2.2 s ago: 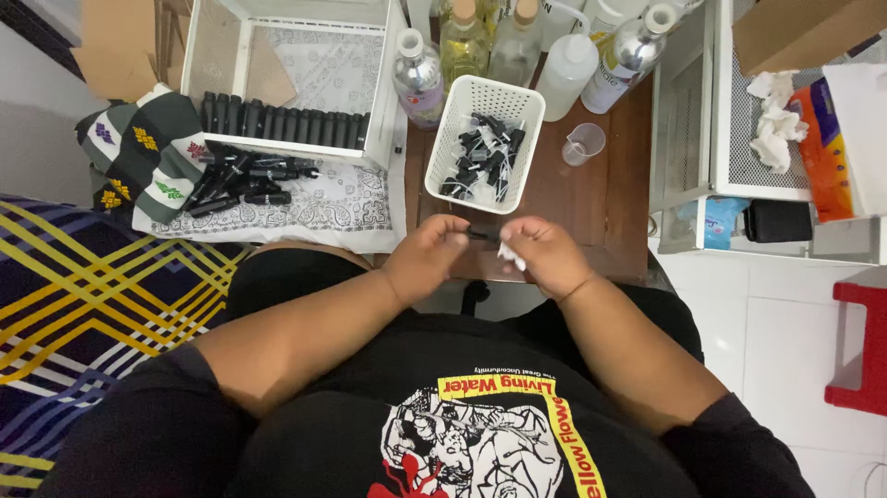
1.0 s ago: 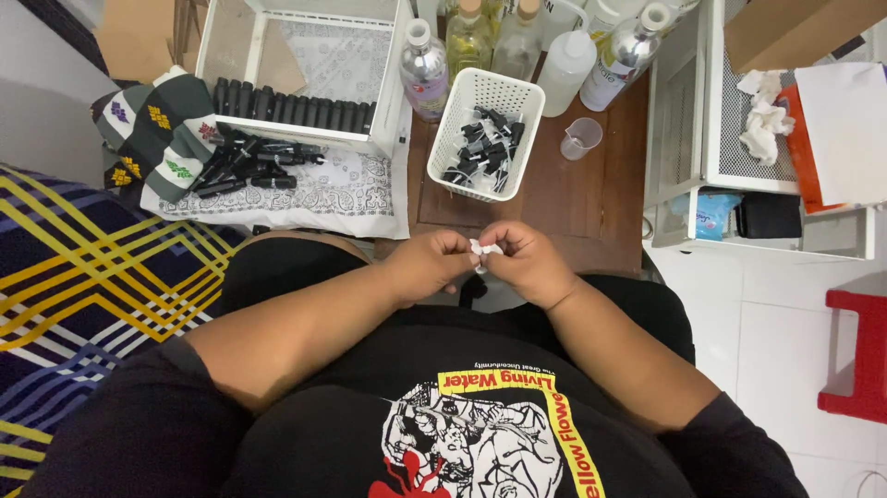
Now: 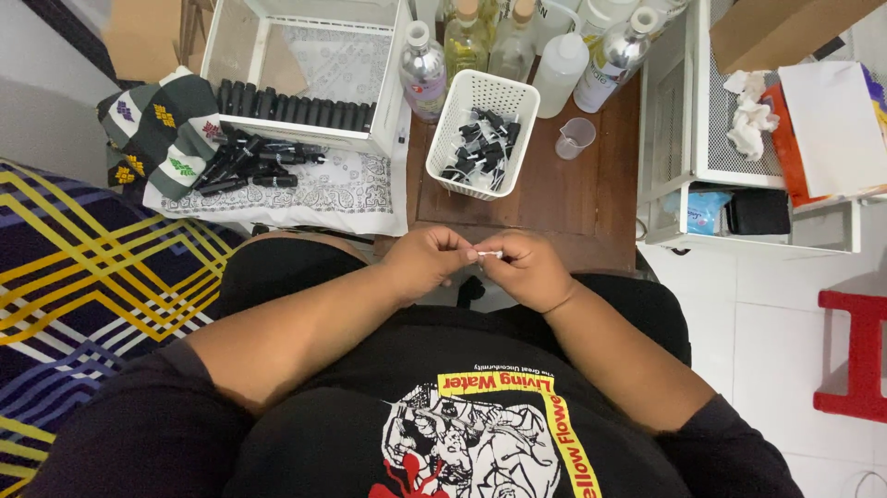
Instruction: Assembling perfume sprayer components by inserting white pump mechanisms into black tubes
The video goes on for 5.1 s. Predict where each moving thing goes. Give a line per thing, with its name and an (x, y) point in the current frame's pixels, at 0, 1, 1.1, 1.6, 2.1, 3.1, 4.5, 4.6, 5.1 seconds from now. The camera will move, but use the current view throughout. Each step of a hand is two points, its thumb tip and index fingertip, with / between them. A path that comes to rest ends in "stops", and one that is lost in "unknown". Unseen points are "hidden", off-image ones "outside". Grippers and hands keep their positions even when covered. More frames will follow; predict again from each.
crumpled white tissue: (489, 255) (481, 246) (480, 247) (477, 246) (478, 250) (484, 248) (484, 235) (492, 227) (622, 243)
left hand: (474, 255)/(469, 254) (474, 249)/(472, 228) (473, 251)/(474, 238) (476, 255)/(471, 236) (478, 257)/(474, 237) (470, 229)/(472, 231) (480, 231)/(488, 229) (485, 218)/(495, 211) (605, 230)/(633, 223)
right hand: (480, 259)/(474, 251) (479, 249)/(479, 236) (480, 250)/(478, 239) (484, 250)/(485, 239) (485, 252)/(486, 234) (484, 255)/(486, 239) (481, 242)/(480, 237) (540, 206)/(505, 194) (499, 182)/(476, 188)

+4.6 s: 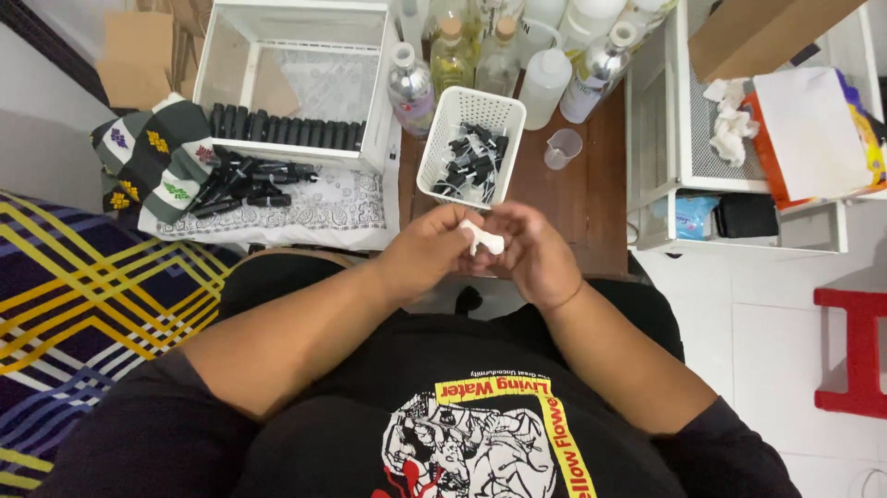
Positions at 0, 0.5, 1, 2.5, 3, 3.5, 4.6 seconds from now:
crumpled white tissue: (482, 239) (607, 252) (574, 266) (528, 218) (531, 220) (538, 226) (528, 227)
left hand: (475, 231)/(485, 223) (590, 240)/(617, 233) (559, 254)/(581, 245) (455, 178)/(433, 165) (451, 374)/(488, 350) (454, 365)/(482, 359) (333, 204)/(337, 183)
right hand: (527, 218)/(494, 206) (487, 195)/(465, 201) (506, 179)/(476, 187) (532, 211)/(535, 214) (535, 211)/(534, 214) (541, 218)/(540, 220) (524, 224)/(530, 224)

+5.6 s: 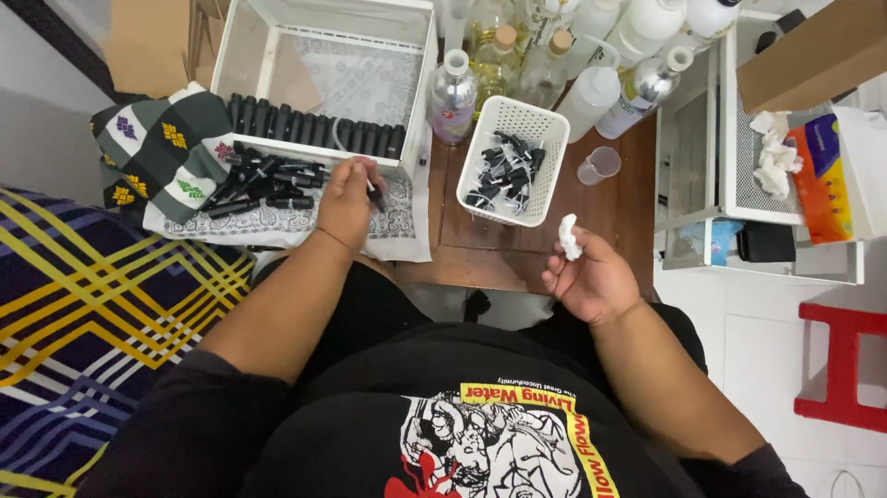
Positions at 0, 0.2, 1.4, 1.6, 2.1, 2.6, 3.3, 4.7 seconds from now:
crumpled white tissue: (568, 237) (546, 251) (527, 257) (557, 234) (509, 262) (585, 229) (532, 280) (576, 225)
black sprayer pump head: (374, 195) (392, 207) hidden hidden hidden hidden (487, 257) (485, 257)
thin translucent dip tube: (338, 136) (380, 148) (553, 250) (537, 258) (538, 244) (611, 214) (512, 270) (521, 243)
left hand: (358, 166)/(375, 167) (395, 163)/(403, 177) (521, 277)/(518, 284) (519, 276)/(519, 280) (514, 270)/(510, 276) (513, 283)/(512, 286) (504, 258)/(503, 259) (504, 254)/(501, 253)
right hand: (571, 233)/(565, 237) (549, 246)/(545, 250) (529, 258)/(528, 256) (562, 235)/(560, 234) (505, 273)/(500, 268) (588, 224)/(590, 227) (527, 288)/(520, 286) (581, 219)/(578, 225)

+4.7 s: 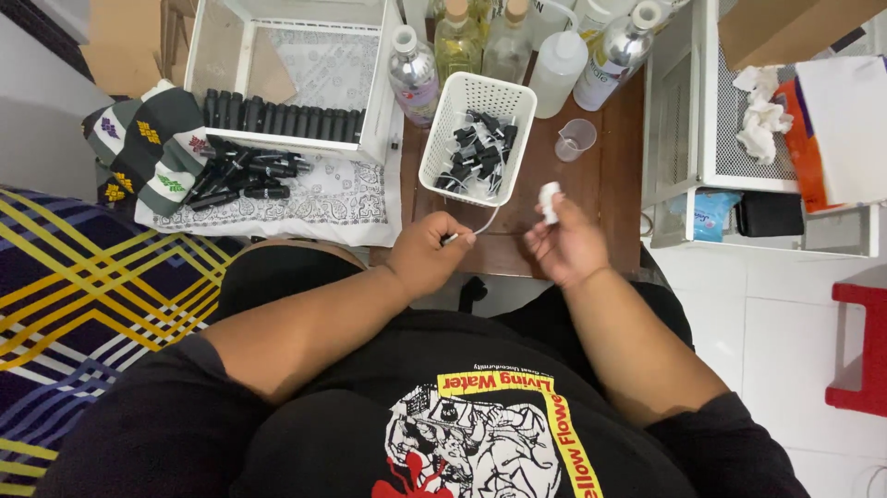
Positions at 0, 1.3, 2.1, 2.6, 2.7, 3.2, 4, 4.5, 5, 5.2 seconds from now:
crumpled white tissue: (549, 202) (485, 256) (495, 235) (487, 244) (491, 243) (529, 217) (512, 234) (532, 215) (513, 253) (501, 266)
black sprayer pump head: (450, 238) (456, 244) hidden hidden hidden hidden hidden (468, 167) (488, 215) (492, 234)
thin translucent dip tube: (486, 223) (469, 280) (483, 230) (496, 223) (499, 222) (506, 245) (493, 247) hidden hidden hidden
left hand: (468, 234)/(468, 234) (470, 243)/(471, 249) (473, 239)/(470, 258) (480, 254)/(470, 274) (483, 257)/(470, 277) (483, 264)/(466, 281) (481, 255)/(466, 275) (451, 163)/(473, 191) (483, 204)/(496, 187) (499, 238)/(508, 221)
right hand: (555, 196)/(551, 202) (475, 267)/(472, 250) (498, 227)/(490, 226) (485, 249)/(482, 247) (487, 247)/(486, 245) (524, 218)/(527, 221) (510, 228)/(510, 226) (528, 208)/(531, 210) (509, 241)/(497, 232) (500, 238)/(490, 255)

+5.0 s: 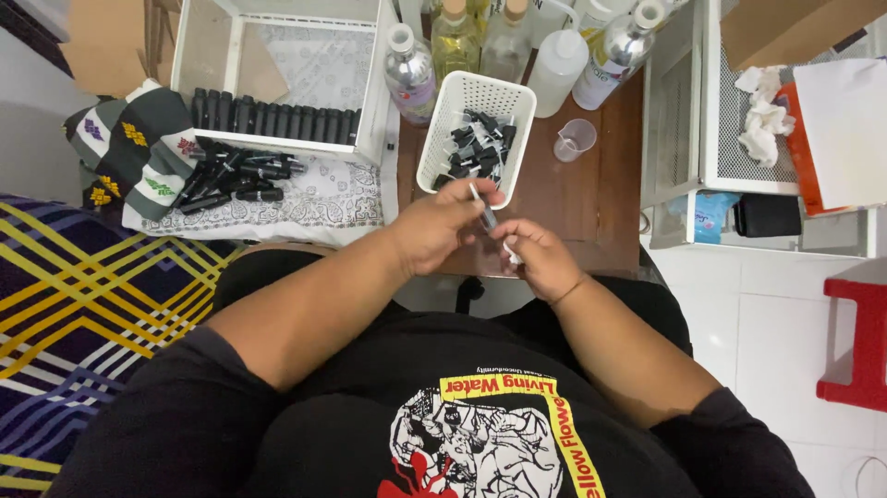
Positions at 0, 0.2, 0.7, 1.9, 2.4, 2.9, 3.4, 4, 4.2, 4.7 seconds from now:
crumpled white tissue: (511, 253) (500, 267) (558, 241) (539, 242) (536, 242) (535, 242) (534, 241) (531, 242) (529, 243) (534, 233)
black sprayer pump head: (486, 216) (490, 235) (564, 208) (538, 208) (533, 207) (532, 207) (531, 209) (525, 210) (523, 210) (532, 200)
thin translucent dip tube: hidden hidden (437, 221) hidden hidden (449, 255) (450, 203) (453, 200) (454, 187) hidden
left hand: (482, 206)/(494, 188) (498, 240)/(507, 223) (419, 252)/(421, 227) (437, 267)/(434, 258) (437, 270)/(439, 270) (443, 224)/(443, 218) (422, 183)/(423, 181) (427, 175)/(425, 173) (424, 170)/(421, 167) (461, 192)/(462, 181)
right hand: (507, 241)/(496, 232) (498, 239)/(488, 256) (566, 207)/(549, 225) (538, 211)/(529, 229) (533, 208)/(526, 227) (531, 209)/(525, 228) (530, 211)/(522, 230) (524, 212)/(518, 231) (523, 212)/(516, 231) (534, 203)/(520, 220)

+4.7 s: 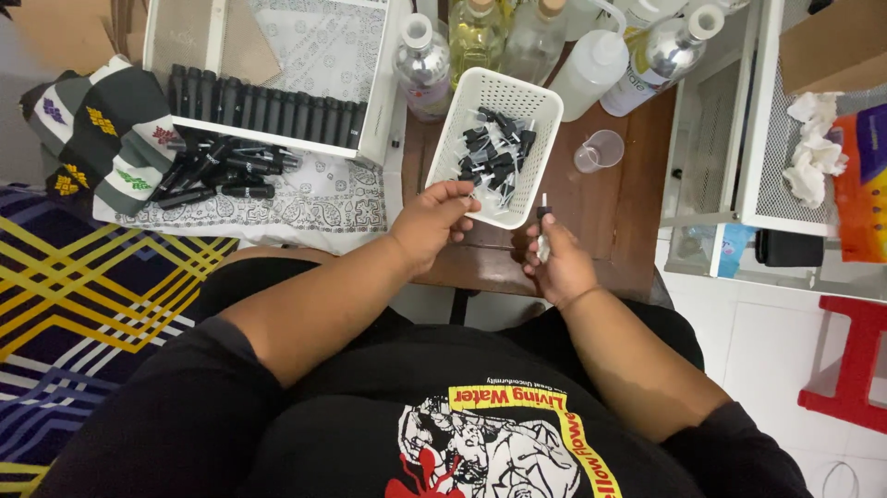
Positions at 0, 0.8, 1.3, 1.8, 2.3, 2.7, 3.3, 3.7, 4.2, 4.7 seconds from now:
crumpled white tissue: (542, 248) (513, 285) (518, 280) (503, 276) (496, 271) (498, 274) (498, 274) (503, 289) (501, 299) (502, 260)
black sprayer pump head: (543, 212) (495, 257) (459, 287) (494, 300) (479, 284) (478, 282) (485, 285) (489, 298) hidden hidden
left hand: (468, 202)/(469, 189) (499, 270)/(505, 249) (451, 297)/(482, 277) (494, 309)/(495, 302) (488, 289)/(478, 280) (498, 302)/(486, 304) (489, 297)/(477, 289) (489, 300)/(478, 311) (487, 295)/(454, 318) (489, 247)/(477, 259)
right hand: (545, 215)/(528, 231) (510, 264)/(500, 269) (516, 300)/(505, 268) (505, 288)/(504, 265) (500, 289)/(497, 256) (497, 282)/(494, 264) (491, 279)/(489, 286) (493, 294)/(493, 300) (491, 302)/(494, 302) (493, 265)/(495, 260)

